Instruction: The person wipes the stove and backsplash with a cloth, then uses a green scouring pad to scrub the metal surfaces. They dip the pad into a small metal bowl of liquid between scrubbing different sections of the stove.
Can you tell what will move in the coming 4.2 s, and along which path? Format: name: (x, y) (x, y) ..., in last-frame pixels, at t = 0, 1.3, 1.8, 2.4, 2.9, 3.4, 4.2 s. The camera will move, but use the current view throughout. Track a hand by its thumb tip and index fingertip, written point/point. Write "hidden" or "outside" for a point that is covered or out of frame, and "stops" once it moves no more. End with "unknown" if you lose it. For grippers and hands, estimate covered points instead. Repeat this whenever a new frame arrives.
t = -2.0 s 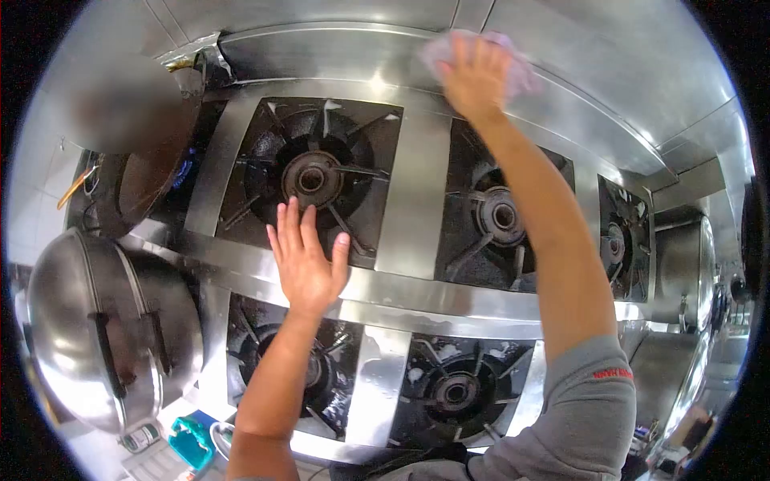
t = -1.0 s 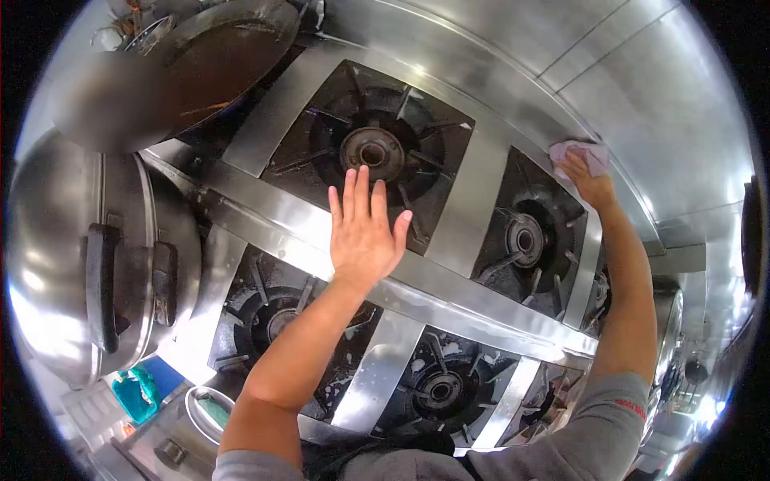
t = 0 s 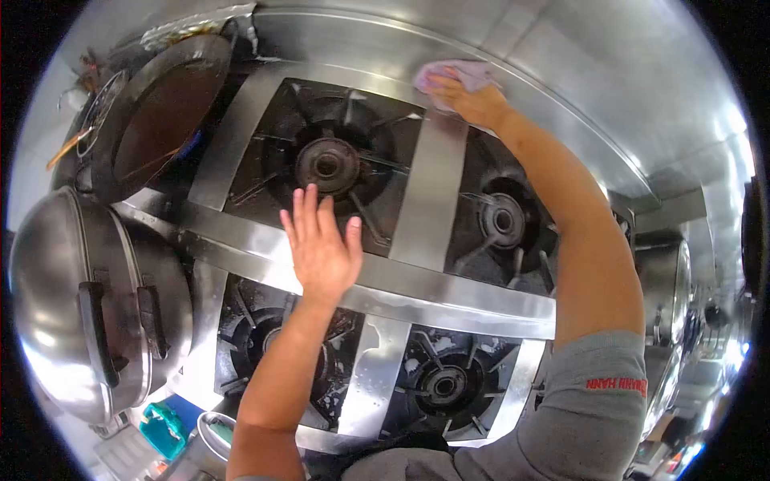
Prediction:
light purple cloth: (455, 79) (645, 221) (637, 290) (529, 324) outside outside hidden
left hand: (354, 220)/(327, 196) (349, 215)/(331, 193) (359, 219)/(339, 195) (367, 256)/(347, 231) outside outside (148, 478)/(143, 472)
right hand: (445, 102)/(425, 88) (638, 224)/(638, 218) (625, 292)/(624, 285) (513, 329)/(513, 324) outside outside unknown

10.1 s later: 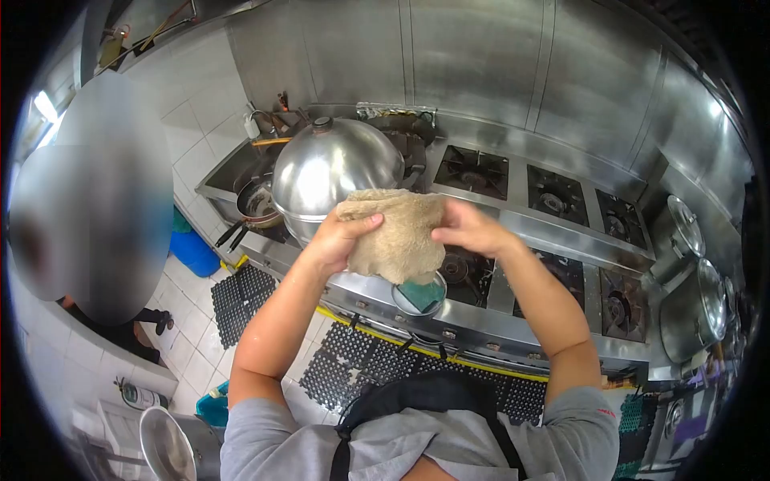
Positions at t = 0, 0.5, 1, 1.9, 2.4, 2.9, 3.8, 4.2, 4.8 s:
ragged beige towel: (395, 231) (373, 251) (239, 147) hidden hidden hidden hidden hidden hidden
beige towel with dark spot: hidden hidden hidden hidden hidden hidden (649, 379) (688, 334) (599, 335)
left hand: (384, 216)/(389, 202) (346, 254)/(346, 237) (231, 161)/(230, 151) unknown
right hand: (429, 233)/(425, 206) (401, 220)/(391, 214) (259, 133)/(259, 111) unknown

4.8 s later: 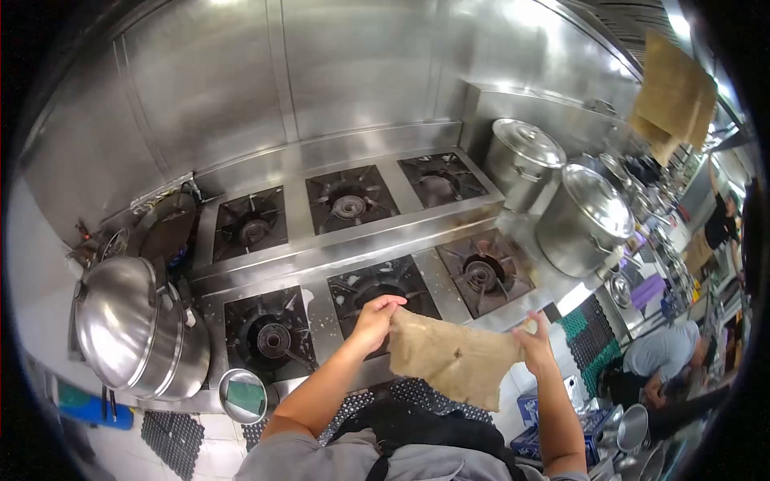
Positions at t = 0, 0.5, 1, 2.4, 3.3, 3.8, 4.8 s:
beige towel with dark spot: (454, 358) (476, 321) (442, 252) (343, 35) (381, 103) (349, 84) (243, 102)
left hand: (399, 305)/(403, 301) (436, 313)/(430, 323) (462, 282)/(459, 242) (291, 217)/(272, 215) (293, 224)/(275, 220) (295, 220)/(276, 217) (308, 214)/(299, 206)
right hand: (514, 335)/(521, 319) (508, 303)/(507, 309) (445, 244)/(422, 251) (316, 49)/(308, 32) (375, 117)/(369, 105) (335, 84)/(341, 68) (251, 115)/(236, 114)

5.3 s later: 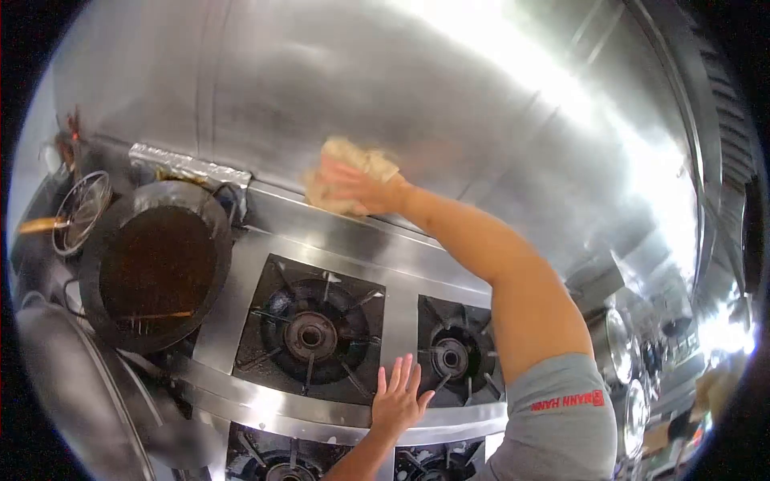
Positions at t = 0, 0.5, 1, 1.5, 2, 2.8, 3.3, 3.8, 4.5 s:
beige towel with dark spot: (350, 176) (460, 207) (528, 231) (573, 297) (494, 284) (475, 259) (304, 257) (525, 309) (573, 378)

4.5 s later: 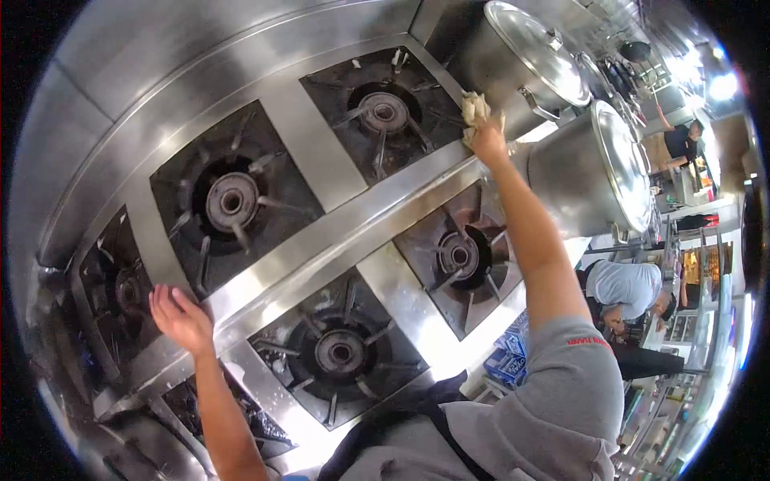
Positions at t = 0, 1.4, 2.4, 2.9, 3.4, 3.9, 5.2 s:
beige towel with dark spot: (478, 115) hidden (149, 377) (127, 401) (168, 324) (66, 309) (178, 403)

